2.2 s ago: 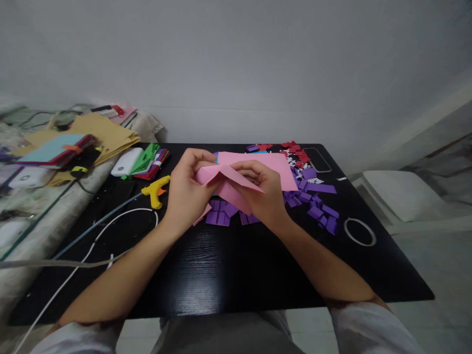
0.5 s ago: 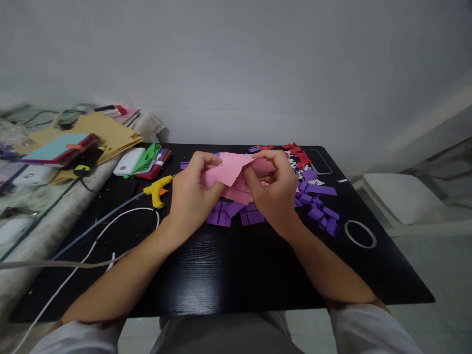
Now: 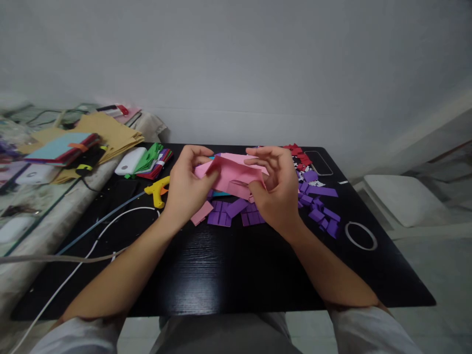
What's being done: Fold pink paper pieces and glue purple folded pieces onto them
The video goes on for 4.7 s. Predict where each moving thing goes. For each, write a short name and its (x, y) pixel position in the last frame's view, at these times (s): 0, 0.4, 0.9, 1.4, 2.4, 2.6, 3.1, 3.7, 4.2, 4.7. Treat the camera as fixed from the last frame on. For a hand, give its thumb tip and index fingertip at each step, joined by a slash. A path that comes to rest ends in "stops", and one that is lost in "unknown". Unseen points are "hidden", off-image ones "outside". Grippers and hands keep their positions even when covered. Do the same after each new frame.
folded pink paper: (232, 172) (227, 169) (226, 171) (229, 168) (228, 161) (230, 163) (229, 163) (229, 171) (238, 155) (223, 158)
left hand: (217, 168)/(212, 156) (218, 163)/(209, 155) (217, 161)/(206, 152) (229, 168)/(227, 160) (229, 165)/(225, 159) (231, 167)/(228, 160) (228, 165)/(223, 158) (234, 166)/(228, 166) (249, 199)/(230, 219) (233, 176)/(233, 172)
right hand: (253, 181)/(258, 154) (244, 171)/(243, 160) (234, 176)/(238, 163) (241, 173)/(242, 156) (242, 171)/(255, 146) (238, 170)/(243, 163) (240, 173)/(244, 161) (242, 169)/(242, 163) (247, 164)/(251, 154) (240, 170)/(238, 167)

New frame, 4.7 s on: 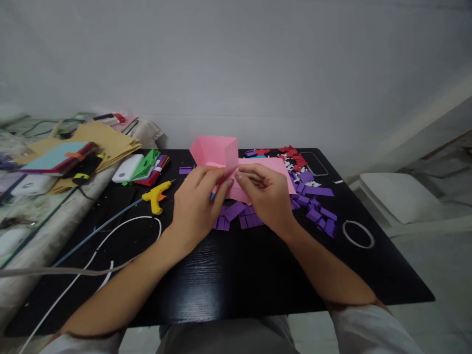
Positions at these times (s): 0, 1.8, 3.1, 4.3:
folded pink paper: (218, 163) (228, 165) (239, 169) (223, 177)
left hand: (228, 180)/(229, 177) (225, 191)/(244, 173) (214, 200)/(224, 174) (222, 172)/(214, 165)
right hand: (235, 174)/(233, 171) (245, 174)/(242, 146) (251, 171)/(247, 148) (240, 176)/(237, 158)

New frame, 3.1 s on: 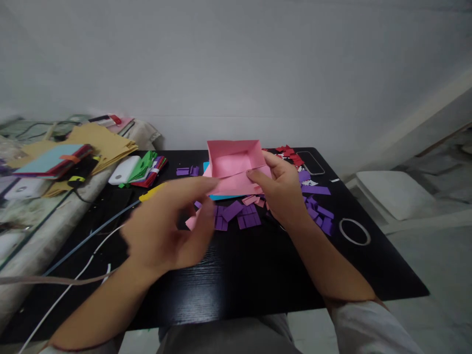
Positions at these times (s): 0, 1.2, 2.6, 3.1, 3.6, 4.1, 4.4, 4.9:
folded pink paper: (236, 169) (219, 178) (221, 177) (223, 176) (223, 177) (237, 173) (233, 186) (219, 206)
left hand: (210, 200)/(220, 174) (219, 173)/(211, 166) (221, 173)/(209, 167) (222, 176)/(207, 167) (220, 178)/(206, 167) (226, 198)/(216, 156) (222, 197)/(232, 174) (217, 192)/(220, 190)
right hand: (248, 171)/(243, 148) (237, 176)/(233, 158) (236, 175)/(242, 181) (235, 178)/(241, 182) (236, 178)/(242, 183) (247, 166)/(270, 150) (236, 182)/(247, 160) (228, 191)/(225, 173)

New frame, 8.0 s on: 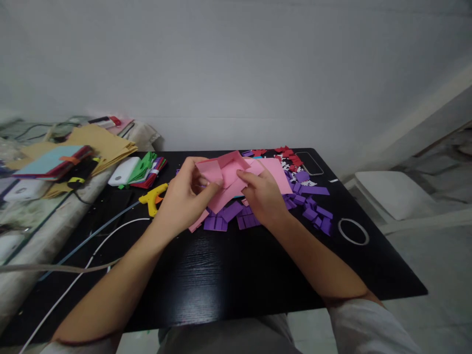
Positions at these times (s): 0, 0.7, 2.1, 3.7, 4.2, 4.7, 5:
folded pink paper: (227, 178) (218, 171) (215, 178) (225, 179) (225, 178) (226, 187) (226, 190)
left hand: (221, 182)/(213, 166) (219, 174)/(211, 165) (222, 183)/(210, 173) (214, 172)/(209, 158) (218, 182)/(213, 163) (220, 188)/(220, 172) (220, 184)/(217, 176)
right hand: (233, 172)/(229, 176) (226, 178)/(232, 154) (230, 191)/(225, 167) (236, 177)/(231, 164) (249, 164)/(235, 164) (231, 187)/(228, 166) (228, 183)/(226, 181)

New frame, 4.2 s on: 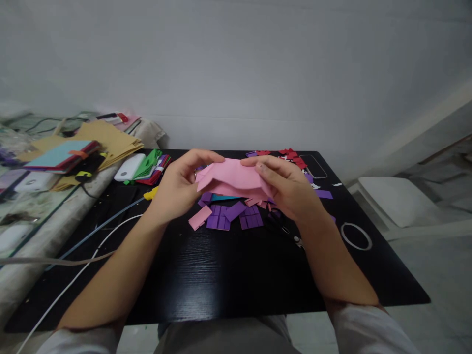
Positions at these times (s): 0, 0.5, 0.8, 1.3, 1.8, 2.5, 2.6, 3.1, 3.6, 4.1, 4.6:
folded pink paper: (232, 177) (233, 186) (233, 189) (232, 189) (231, 190) (231, 195) (231, 197) (231, 197) (231, 195) (231, 195) (232, 191)
left hand: (226, 181)/(222, 162) (227, 187)/(227, 171) (227, 183)/(225, 175) (225, 183)/(222, 173) (221, 178)/(221, 177) (226, 186)/(227, 186) (226, 186)/(227, 188) (222, 184)/(224, 187) (224, 184)/(227, 184) (226, 185)/(228, 183) (223, 180)/(224, 180)
right hand: (257, 164)/(242, 163) (239, 186)/(236, 165) (236, 182)/(233, 181) (236, 184)/(237, 184) (237, 182)/(237, 183) (235, 185)/(233, 184) (234, 187)/(232, 185) (237, 184)/(237, 184) (234, 184)/(236, 180) (235, 184)/(233, 180) (237, 181)/(237, 182)

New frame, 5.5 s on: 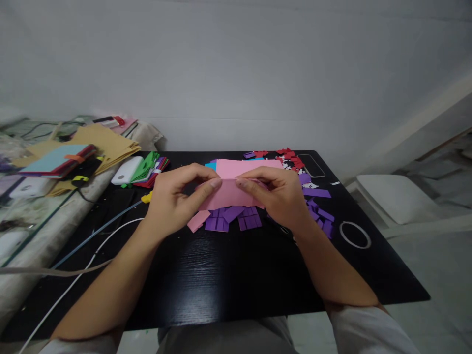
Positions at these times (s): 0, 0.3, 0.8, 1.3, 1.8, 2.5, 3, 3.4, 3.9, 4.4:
folded pink paper: (230, 193) (230, 197) (231, 204) (230, 199) (230, 202) (232, 192) (234, 192) (239, 199) (241, 205) (242, 206)
left hand: (218, 183)/(218, 184) (221, 189)/(223, 190) (224, 192)/(224, 195) (219, 186)/(219, 189) (218, 190)/(218, 195) (215, 180)/(214, 181) (224, 186)/(222, 184) (227, 190)/(227, 190) stops
right hand: (236, 182)/(235, 184) (235, 188)/(237, 187) (235, 195)/(235, 196) (241, 190)/(241, 189) (240, 191)/(242, 193) (249, 178)/(254, 178) (237, 185)/(239, 189) (234, 186)/(235, 189) stops

